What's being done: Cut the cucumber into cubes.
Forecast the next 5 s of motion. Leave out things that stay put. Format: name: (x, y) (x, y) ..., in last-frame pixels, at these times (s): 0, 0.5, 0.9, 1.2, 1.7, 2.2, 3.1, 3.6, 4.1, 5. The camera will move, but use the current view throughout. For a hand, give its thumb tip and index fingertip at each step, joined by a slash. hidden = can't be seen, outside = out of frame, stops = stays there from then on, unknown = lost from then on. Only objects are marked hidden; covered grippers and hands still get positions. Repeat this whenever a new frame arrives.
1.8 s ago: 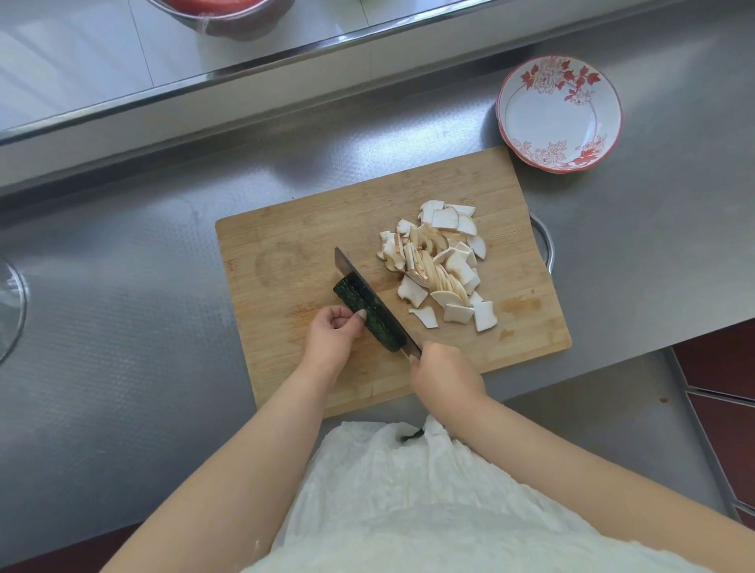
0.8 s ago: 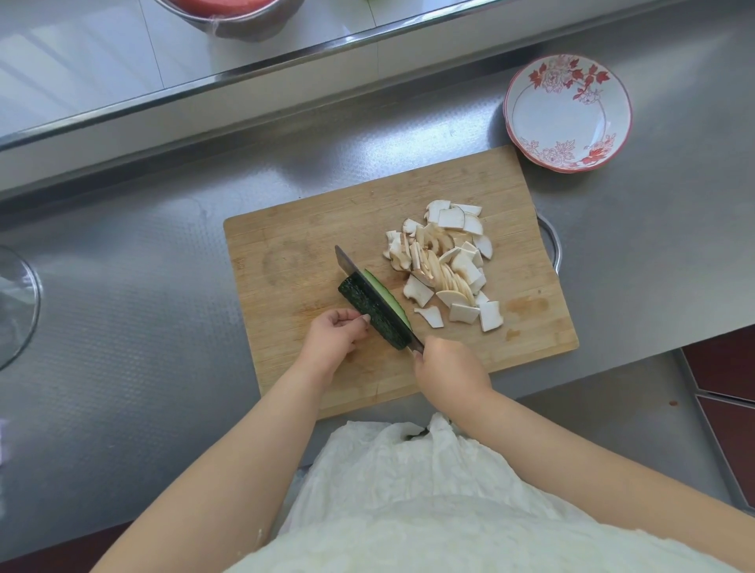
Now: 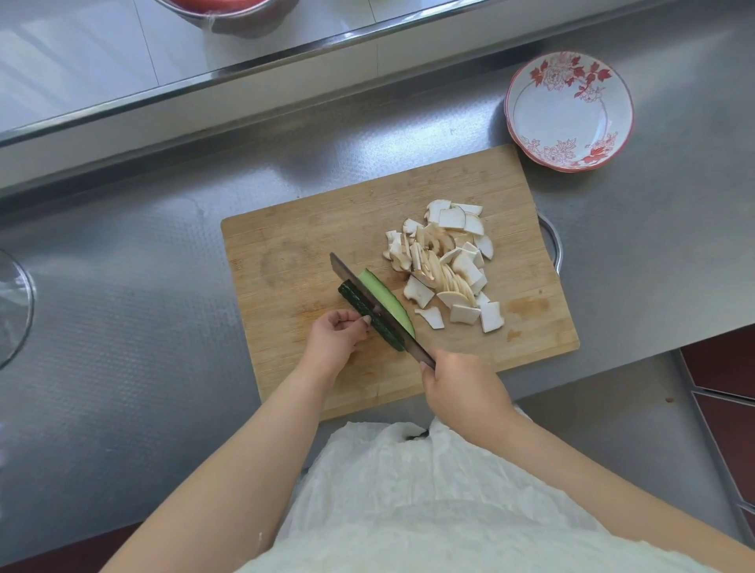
steel cleaver: (380, 308) (377, 309) (383, 308) (384, 309) (382, 308) (371, 297) (374, 304) (367, 300) (372, 288) (385, 293)
dark green cucumber section: (370, 315) (371, 316) (370, 315) (372, 315) (372, 315) (372, 315) (372, 315) (371, 315) (369, 319) (343, 326)
left hand: (368, 315)/(362, 316) (367, 316)/(362, 316) (368, 316)/(363, 317) (369, 316)/(362, 317) (369, 316)/(363, 318) (369, 316)/(362, 317) (369, 315)/(362, 316) (366, 318)/(361, 317) (358, 321)/(361, 318) (337, 342)/(344, 318)
right hand: (427, 357)/(428, 371) (429, 363)/(424, 369) (427, 358)/(431, 375) (429, 360)/(434, 376) (430, 360)/(434, 379) (420, 350)/(418, 360) (417, 351)/(417, 357) (415, 352)/(413, 354) (413, 344)/(420, 354) (414, 341)/(425, 349)

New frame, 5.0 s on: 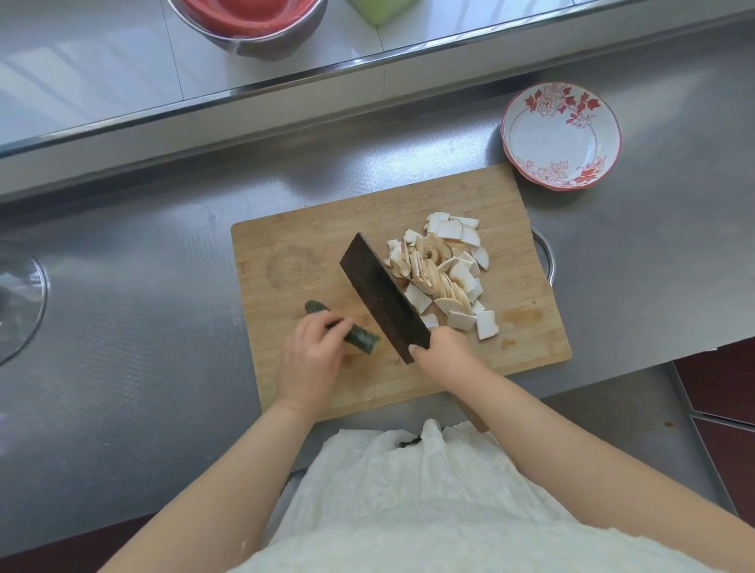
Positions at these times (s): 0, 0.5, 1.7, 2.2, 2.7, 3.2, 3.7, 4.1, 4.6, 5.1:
steel cleaver: (385, 297) (374, 316) (353, 330) (348, 315) (358, 310) (349, 330) (345, 328) (344, 325) (348, 321) (344, 314)
left hand: (337, 343)/(344, 319) (354, 358)/(342, 334) (356, 334)/(349, 334) (354, 337)/(349, 336) (355, 341)/(350, 339) (350, 341)/(347, 339) stops
right hand: (411, 344)/(422, 352) (413, 356)/(417, 367) (417, 394)/(406, 394) (414, 381)/(402, 388) (392, 358)/(399, 370) (397, 379)/(398, 387) (400, 385)/(393, 385) (403, 388)/(395, 395) (400, 380)/(396, 386) (397, 368)/(392, 373)

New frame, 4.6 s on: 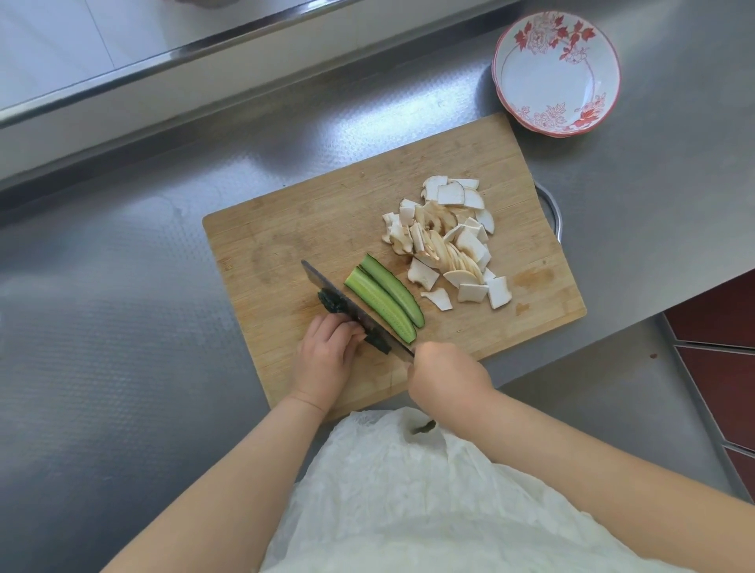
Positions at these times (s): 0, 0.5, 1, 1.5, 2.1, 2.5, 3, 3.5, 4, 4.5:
steel cleaver: (356, 311) (350, 303) (338, 320) (351, 331) (362, 334) (396, 282) (375, 297) (398, 258) (400, 283) (393, 294)
dark green cucumber section: (354, 323) (355, 323) (355, 327) (379, 339) (379, 339) (359, 330) (364, 334) (366, 330) (367, 331) (353, 337)
left hand: (357, 330)/(353, 330) (356, 330)/(354, 330) (355, 337)/(348, 333) (406, 288)/(388, 310) (388, 225)/(372, 248) (355, 343)/(351, 304) (366, 335)/(356, 315) (363, 328)/(359, 307) (369, 332)/(352, 320) (356, 342)/(339, 324)
right hand: (422, 366)/(419, 374) (416, 353)/(412, 360) (417, 370)/(405, 363) (420, 366)/(405, 359) (415, 355)/(408, 356) (431, 334)/(432, 349) (420, 341)/(430, 358) (437, 315)/(440, 324) (443, 332)/(440, 336) (438, 340)/(440, 349)

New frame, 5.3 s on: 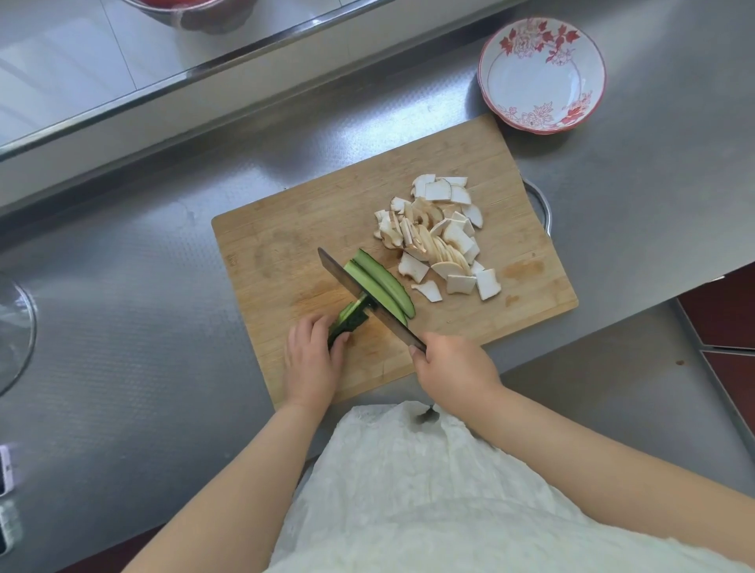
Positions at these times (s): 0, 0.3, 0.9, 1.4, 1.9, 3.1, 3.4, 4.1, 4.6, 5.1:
steel cleaver: (370, 300) (379, 302) (374, 315) (354, 321) (359, 320) (363, 324) (364, 325) (358, 330) (354, 330) (350, 331)
left hand: (344, 335)/(331, 320) (340, 333)/(337, 328) (343, 332)/(341, 318) (348, 320)/(346, 319) (349, 319)/(347, 320) (344, 326)/(342, 325) (342, 333)/(338, 331) (339, 331)/(337, 329) (333, 335)/(331, 333) (332, 333)/(330, 333)
right hand: (413, 341)/(419, 356) (419, 347)/(427, 365) (414, 358)/(422, 374) (412, 371)/(407, 371) (417, 373)/(411, 376) (409, 377)/(413, 392) (406, 375)/(414, 398) (409, 386)/(409, 395) (397, 376)/(406, 392) (403, 386)/(402, 394)

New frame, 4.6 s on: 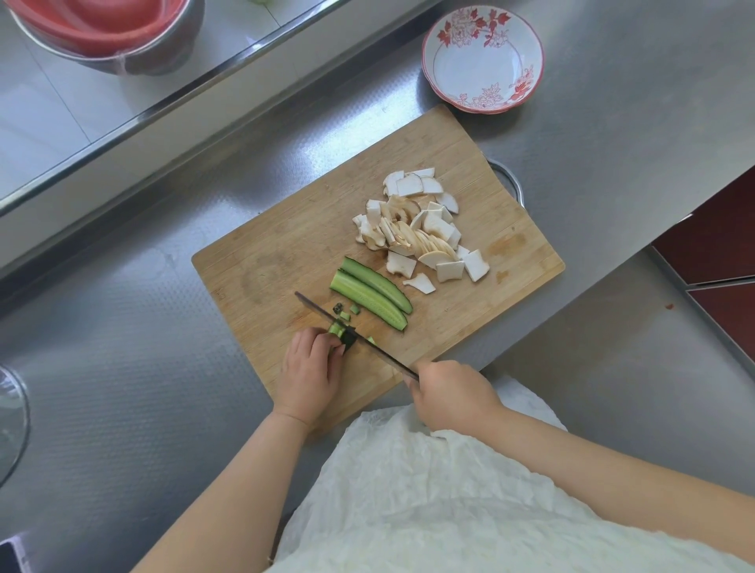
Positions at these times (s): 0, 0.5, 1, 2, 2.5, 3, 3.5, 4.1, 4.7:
steel cleaver: (356, 336) (353, 338) (351, 338) (357, 340) (368, 319) (367, 318) (364, 322) (358, 330) (359, 331)
dark green cucumber section: (341, 337) (340, 340) (339, 343) (331, 355) (334, 351) (339, 353) (342, 345) (345, 339) (348, 345)
left hand: (337, 346)/(333, 345) (335, 344)/(333, 345) (336, 346)/(331, 347) (342, 370)/(308, 350) (343, 364)/(322, 352) (349, 386)/(326, 336) (344, 379)/(326, 330) (347, 347)/(338, 341) (346, 339)/(342, 341)
right hand: (408, 371)/(420, 386) (416, 381)/(417, 389) (404, 375)/(413, 389) (409, 371)/(420, 384) (419, 350)/(434, 366) (422, 348)/(429, 362) (424, 352)/(427, 363) (421, 358)/(421, 363) (438, 367)/(430, 375)

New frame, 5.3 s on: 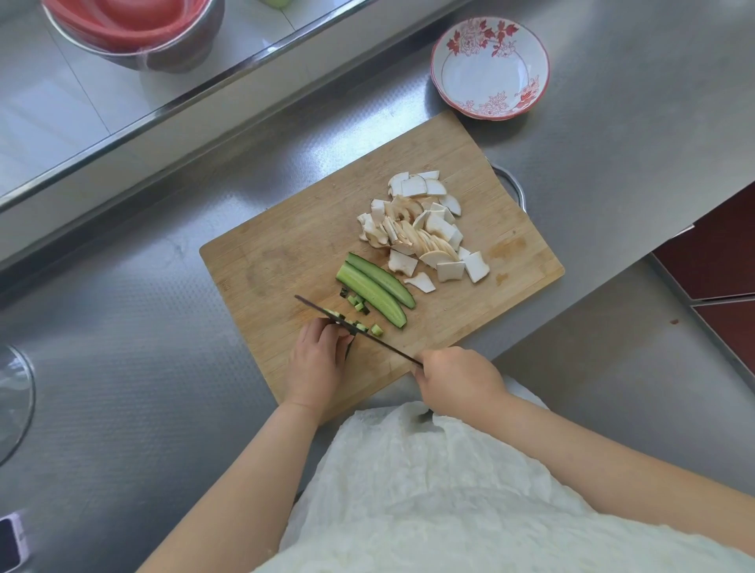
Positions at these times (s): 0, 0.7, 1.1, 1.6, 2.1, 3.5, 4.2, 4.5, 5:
steel cleaver: (357, 331) (371, 323) (352, 333) (354, 332) (349, 335) (350, 346) (363, 338) (348, 352) (350, 354)
dark green cucumber section: (347, 339) (346, 343) (344, 346) (345, 345) (341, 345) (341, 350) (337, 352) stops
left hand: (345, 338)/(338, 337) (347, 335)/(342, 339) (336, 345)/(333, 344) (336, 346)/(334, 343) (338, 350)/(332, 351) (337, 354)/(331, 354) (335, 355)/(330, 357) stops
right hand: (419, 361)/(423, 372) (411, 359)/(426, 374) (415, 363)/(419, 373) (425, 368)/(426, 379) (412, 364)/(416, 374) (414, 374)/(417, 383) (409, 368)/(423, 382) (410, 375)/(418, 383) (421, 380)/(424, 387)

